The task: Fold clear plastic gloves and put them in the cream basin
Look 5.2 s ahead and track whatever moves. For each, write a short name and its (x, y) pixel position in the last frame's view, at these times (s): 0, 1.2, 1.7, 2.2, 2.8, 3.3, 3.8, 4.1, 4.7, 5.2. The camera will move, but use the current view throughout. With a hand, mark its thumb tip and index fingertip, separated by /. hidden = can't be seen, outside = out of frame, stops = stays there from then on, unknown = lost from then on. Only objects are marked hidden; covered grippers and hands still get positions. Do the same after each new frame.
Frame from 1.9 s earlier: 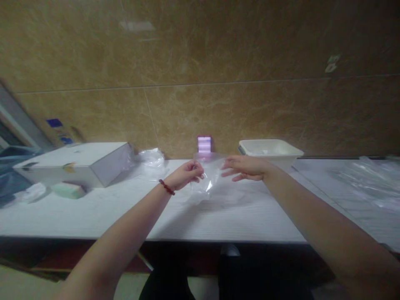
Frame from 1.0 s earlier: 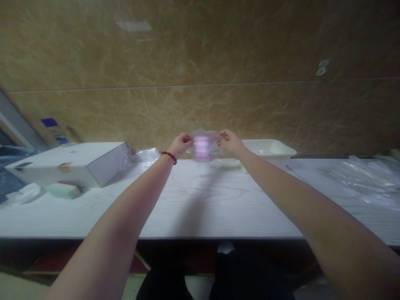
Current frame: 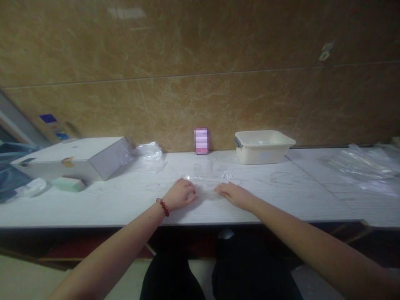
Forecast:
clear plastic glove: (207, 179) (201, 142) (204, 176) (205, 181) stops
left hand: (197, 197)/(196, 196) (188, 141)/(187, 141) (194, 189)/(196, 189) (206, 196)/(206, 195) (219, 221)/(221, 199) (218, 224)/(220, 201) (217, 226)/(220, 202) unknown
right hand: (220, 193)/(213, 193) (212, 137)/(209, 139) (218, 184)/(213, 184) (220, 188)/(215, 184) (202, 192)/(194, 188) (206, 185)/(200, 176) unknown

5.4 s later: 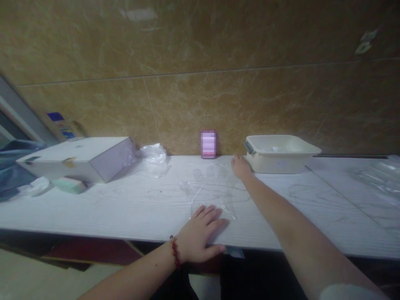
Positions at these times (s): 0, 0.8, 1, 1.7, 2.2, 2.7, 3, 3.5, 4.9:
left hand: (224, 252)/(227, 222) (214, 203)/(216, 190) (209, 196)/(210, 181) (206, 177)/(207, 169) (216, 175)/(215, 167) (182, 176)/(177, 182) (182, 182)/(177, 187) (186, 178)/(186, 181) (194, 198)/(197, 187)
right hand: (233, 159)/(234, 154) (218, 209)/(219, 193) stops

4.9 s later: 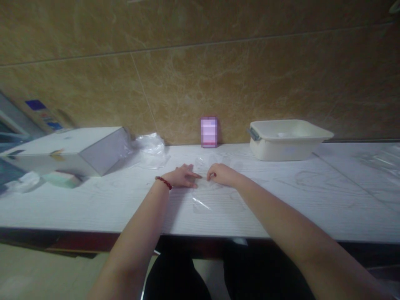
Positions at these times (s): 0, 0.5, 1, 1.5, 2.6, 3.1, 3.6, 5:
clear plastic glove: (209, 183) (210, 183) (210, 183) (215, 180) (226, 179) stops
left hand: (195, 188)/(199, 177) (195, 190)/(199, 177) (194, 191)/(199, 177) (198, 170)/(200, 166) (227, 175)/(232, 173) (225, 173)/(230, 170) (222, 157)/(223, 158) (214, 168)/(215, 161)
right hand: (213, 177)/(207, 180) (211, 180)/(208, 179) (219, 182)/(215, 177) (240, 162)/(242, 162) (242, 162)/(241, 163) (233, 165)/(233, 158) (230, 154)/(228, 157) (234, 172)/(230, 169)

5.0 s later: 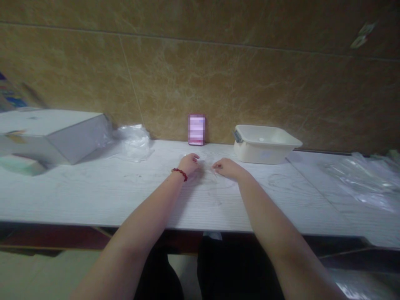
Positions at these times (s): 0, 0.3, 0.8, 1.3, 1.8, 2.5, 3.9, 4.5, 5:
clear plastic glove: (206, 178) (206, 178) (206, 178) (207, 179) (205, 178) (205, 179) (197, 179) (194, 174) (198, 165)
left hand: (197, 165)/(198, 159) (194, 163)/(198, 158) (197, 162)/(197, 163) (207, 181)/(211, 175) (201, 179)/(203, 173) (201, 176)/(204, 172) (178, 143)/(179, 139) (177, 152)/(180, 153) (181, 177)/(191, 166)
right hand: (215, 170)/(212, 168) (212, 172)/(211, 167) (215, 174)/(210, 169) (214, 171)/(211, 166) (215, 177)/(211, 167) (214, 176)/(210, 168) (219, 209)/(216, 207) (219, 188)/(215, 188) (214, 155)/(213, 155)

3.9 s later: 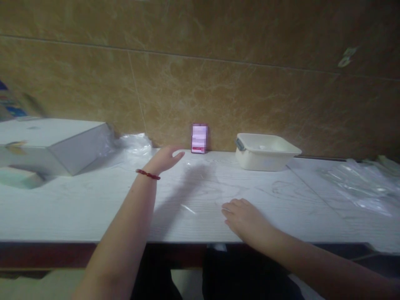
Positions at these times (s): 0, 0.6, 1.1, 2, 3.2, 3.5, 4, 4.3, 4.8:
clear plastic glove: (204, 188) (202, 184) (205, 174) (205, 178) (201, 181) (200, 181) (202, 179) stops
left hand: (185, 153)/(185, 148) (184, 161)/(186, 162) (189, 187)/(198, 175) (195, 175)/(198, 177) (188, 165)/(185, 163) (182, 167)/(181, 163) (189, 169)/(187, 164) (181, 171)/(180, 166) (188, 167)/(186, 162)
right hand: (228, 219)/(224, 217) (227, 197)/(223, 198) (220, 164)/(219, 164) (216, 180)/(218, 182) (214, 173)/(215, 174) stops

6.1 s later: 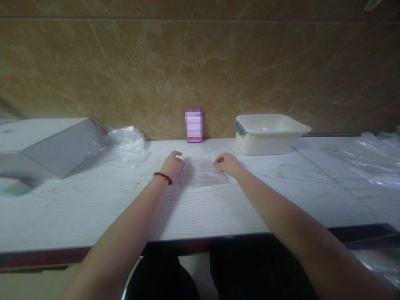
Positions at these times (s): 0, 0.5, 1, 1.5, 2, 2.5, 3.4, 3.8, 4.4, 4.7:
left hand: (181, 163)/(182, 156) (184, 162)/(186, 158) (200, 168)/(201, 160) unknown
right hand: (215, 164)/(216, 165) (216, 164)/(217, 158) (218, 165)/(218, 160) (218, 157)/(214, 156) (219, 155)/(216, 156) (217, 160)/(217, 154) (221, 162)/(219, 155) (214, 160)/(209, 155) (212, 169)/(209, 161) (225, 177)/(221, 165)

